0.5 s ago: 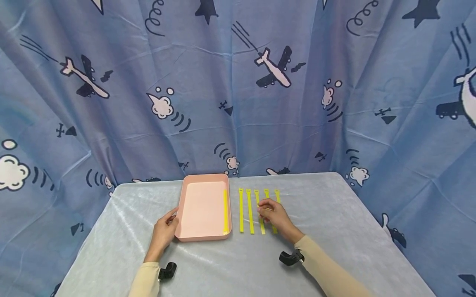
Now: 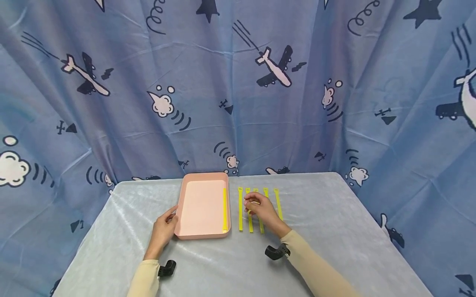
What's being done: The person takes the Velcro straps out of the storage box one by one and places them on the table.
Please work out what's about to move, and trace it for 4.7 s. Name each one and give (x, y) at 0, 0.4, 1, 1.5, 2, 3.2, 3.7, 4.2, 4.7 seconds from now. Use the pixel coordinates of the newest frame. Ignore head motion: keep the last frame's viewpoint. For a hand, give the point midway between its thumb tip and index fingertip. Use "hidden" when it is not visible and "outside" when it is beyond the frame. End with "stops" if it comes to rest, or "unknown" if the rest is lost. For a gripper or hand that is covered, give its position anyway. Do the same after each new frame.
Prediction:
right hand: (252, 200) (243, 198) (228, 199) (222, 206) (222, 214) (225, 219) (227, 218) (223, 215) (222, 214)

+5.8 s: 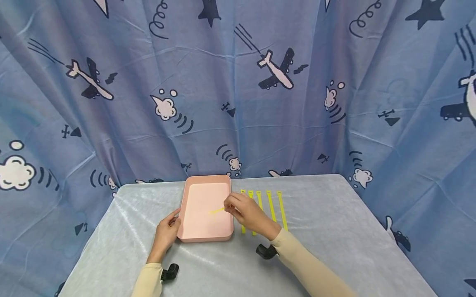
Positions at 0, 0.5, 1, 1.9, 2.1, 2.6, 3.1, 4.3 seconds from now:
yellow Velcro strap: (227, 209) (237, 211) (244, 210) (270, 212) (277, 212) (290, 211) stops
right hand: (234, 209) (240, 201) (251, 197) (277, 198) (284, 198) (297, 195) (301, 195) (300, 197)

